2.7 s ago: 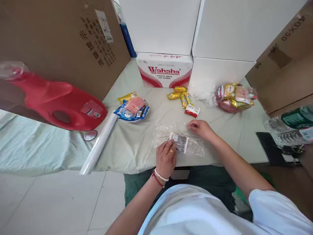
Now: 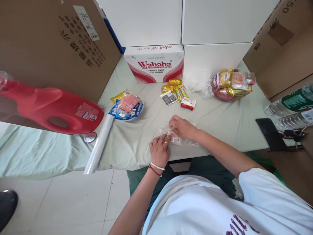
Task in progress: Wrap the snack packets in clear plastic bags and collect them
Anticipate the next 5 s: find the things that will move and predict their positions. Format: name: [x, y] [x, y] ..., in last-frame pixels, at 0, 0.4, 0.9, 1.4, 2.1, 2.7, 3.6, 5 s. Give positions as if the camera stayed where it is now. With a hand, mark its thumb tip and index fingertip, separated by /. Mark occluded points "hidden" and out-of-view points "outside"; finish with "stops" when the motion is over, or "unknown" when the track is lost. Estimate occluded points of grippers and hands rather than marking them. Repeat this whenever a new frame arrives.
small pink snack packet: [174, 139] [173, 137] [176, 137] [174, 136] [169, 131] [253, 78] [242, 73] hidden
clear plastic wrap sheet: [177, 136] [179, 137] [184, 138] [181, 140] [169, 131] [252, 78] [239, 75] hidden
red bowl filled with snacks: [231, 86] [231, 86] [231, 86] [231, 86] [231, 86] [231, 86] [231, 83] [248, 59]
left hand: [165, 144]/[171, 135] [158, 137]/[153, 132] [174, 142]/[177, 135] [175, 149]/[181, 139] [156, 157]/[160, 153] [158, 147]/[162, 143] [158, 148]/[161, 143] unknown
right hand: [172, 129]/[170, 129] [175, 147]/[168, 144] [176, 154]/[171, 152] [191, 144]/[190, 142] [159, 147]/[164, 133] [264, 70]/[258, 68] [220, 95]/[219, 95] [242, 70]/[239, 66]

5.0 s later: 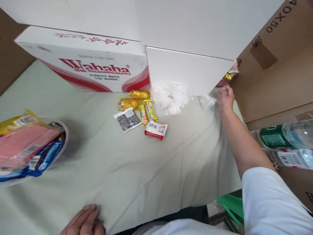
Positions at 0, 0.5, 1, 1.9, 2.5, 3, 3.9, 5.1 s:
clear plastic bowl: [32, 155] [32, 155] [37, 153] [117, 102] [76, 158] [20, 195] [18, 192] [18, 192]
bunch of blue, pink and brown snack packets: [27, 145] [27, 145] [29, 143] [112, 101] [117, 108] stops
clear plastic wrap sheet: hidden [185, 105] [184, 113] [178, 115] [180, 114] [175, 135] [157, 208] outside
right hand: [222, 89]/[218, 82] [187, 102]/[189, 101] [184, 111]/[186, 99] [178, 116]/[177, 107] [178, 116]/[176, 107] unknown

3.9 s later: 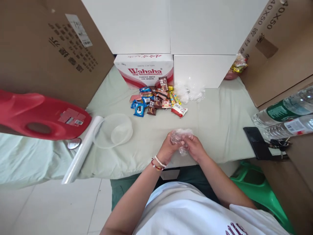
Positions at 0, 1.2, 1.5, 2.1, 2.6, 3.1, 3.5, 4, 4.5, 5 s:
clear plastic wrap sheet: [181, 140] [175, 156] [174, 158] [180, 154] [175, 149] [178, 147] [182, 143] [170, 145] [177, 144] [178, 142]
left hand: [182, 141]/[177, 133] [157, 145]/[163, 153] [169, 144]/[171, 145] [168, 142]/[167, 142] [158, 139]/[152, 137] [175, 143]/[173, 144] [176, 145]/[176, 144] [152, 137]/[149, 142] [159, 149]/[165, 144] [159, 145]/[157, 145]
right hand: [183, 135]/[181, 137] [180, 136]/[182, 135] [174, 142]/[174, 134] [183, 139]/[184, 136] [182, 146]/[184, 145] [176, 143]/[178, 145] [177, 137]/[179, 142] [182, 138]/[184, 140] [183, 133]/[186, 134] [190, 129]/[192, 130]

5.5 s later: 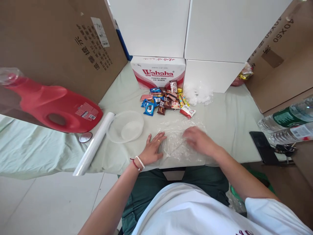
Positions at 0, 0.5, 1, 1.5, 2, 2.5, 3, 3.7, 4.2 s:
clear plastic wrap sheet: [181, 144] [186, 142] [184, 147] [186, 147] [178, 146] [180, 144] [178, 135] [175, 137] [181, 139]
red and white snack packet: [187, 112] [187, 112] [186, 112] [199, 105] [176, 140] [177, 141] [177, 141] [178, 141] [176, 139]
left hand: [162, 152]/[167, 139] [167, 142]/[169, 142] [165, 149]/[165, 137] [168, 150]/[166, 137] [168, 150]/[163, 134] [160, 168]/[166, 158] [157, 132]/[154, 132] [169, 147]/[174, 138] [156, 132]/[159, 132]
right hand: [191, 139]/[185, 137] [165, 184]/[156, 173] [183, 120]/[183, 114] [197, 109]/[200, 99] [178, 145]/[171, 136] [201, 163]/[195, 157] [195, 128]/[194, 125] [173, 132]/[171, 133] [176, 149]/[168, 147]

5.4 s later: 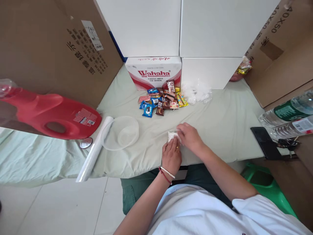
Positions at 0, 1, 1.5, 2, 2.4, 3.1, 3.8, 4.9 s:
clear plastic bowl: [121, 133] [151, 140] [170, 144] [176, 143] [228, 103] [223, 100] [217, 96] [217, 96]
clear plastic wrap sheet: [173, 136] [185, 125] [166, 145] [175, 143] [228, 103] [222, 99] [216, 96] [216, 96]
red and white snack packet: [173, 137] [186, 125] [166, 145] [175, 143] [228, 103] [222, 99] [216, 96] [216, 96]
clear plastic wrap sheet: hidden hidden hidden hidden hidden [203, 86] [184, 145] [173, 143]
left hand: [177, 150]/[180, 140] [150, 158]/[158, 156] [163, 162]/[169, 155] [147, 152]/[147, 147] [150, 152]/[150, 147] [150, 151]/[150, 147] [174, 153]/[174, 147] [169, 145]/[165, 143]
right hand: [180, 132]/[178, 132] [193, 120]/[186, 115] [167, 138]/[165, 139] [195, 153]/[187, 154] [235, 112]/[232, 109] [208, 80]/[207, 80] [193, 133]/[192, 133] [174, 148]/[177, 149]

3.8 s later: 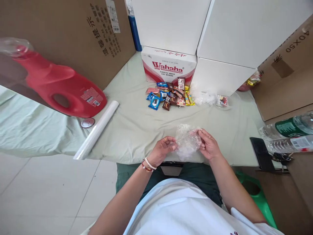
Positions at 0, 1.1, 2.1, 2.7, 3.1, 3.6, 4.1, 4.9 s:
clear plastic wrap sheet: [186, 142] [175, 138] [176, 137] [179, 141] [183, 137] [175, 139] [180, 134] [173, 136]
left hand: [177, 147]/[176, 142] [172, 139]/[167, 137] [160, 136]/[160, 133] [159, 140]/[163, 138] [169, 131]/[164, 135] [159, 123]/[156, 126] [164, 134]/[166, 128] [162, 146]/[164, 128]
right hand: [198, 131]/[196, 132] [177, 142]/[179, 144] [194, 136]/[194, 138] [193, 134]/[195, 135] [193, 134]/[194, 136] [195, 134]/[196, 135] [194, 136]/[196, 135] [182, 132]/[180, 122]

